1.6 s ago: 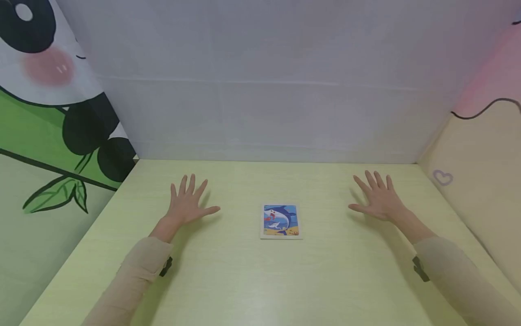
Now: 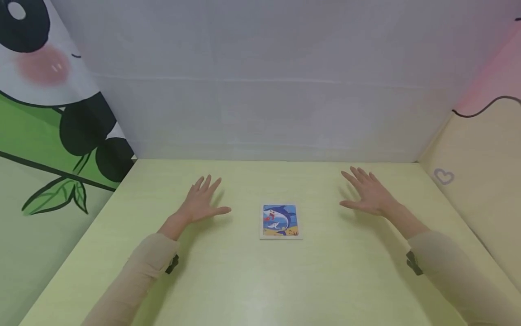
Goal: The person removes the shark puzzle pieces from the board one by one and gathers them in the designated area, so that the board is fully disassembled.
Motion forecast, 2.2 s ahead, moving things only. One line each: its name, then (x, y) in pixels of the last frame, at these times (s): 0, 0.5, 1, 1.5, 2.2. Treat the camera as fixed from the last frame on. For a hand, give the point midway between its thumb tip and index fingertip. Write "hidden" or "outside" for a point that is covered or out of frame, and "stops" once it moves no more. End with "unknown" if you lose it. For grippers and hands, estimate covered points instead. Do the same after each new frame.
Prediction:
left hand: (218, 193) (234, 199) (249, 211) (261, 217) (259, 217)

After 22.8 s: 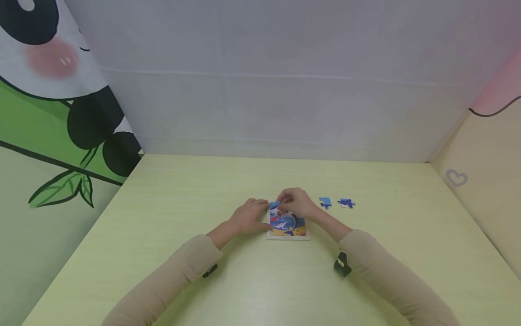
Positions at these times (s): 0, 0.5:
blue and white corner puzzle piece: (274, 206) (293, 197)
right hand: (271, 205) (287, 196)

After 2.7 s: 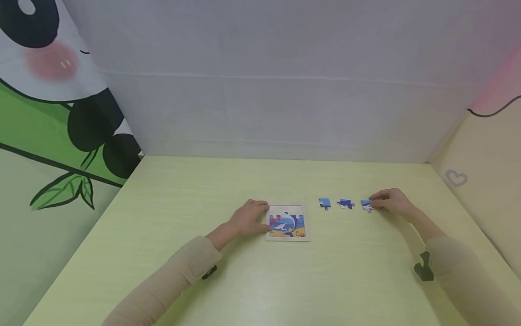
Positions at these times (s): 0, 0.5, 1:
right hand: (361, 201) (353, 198) (320, 203)

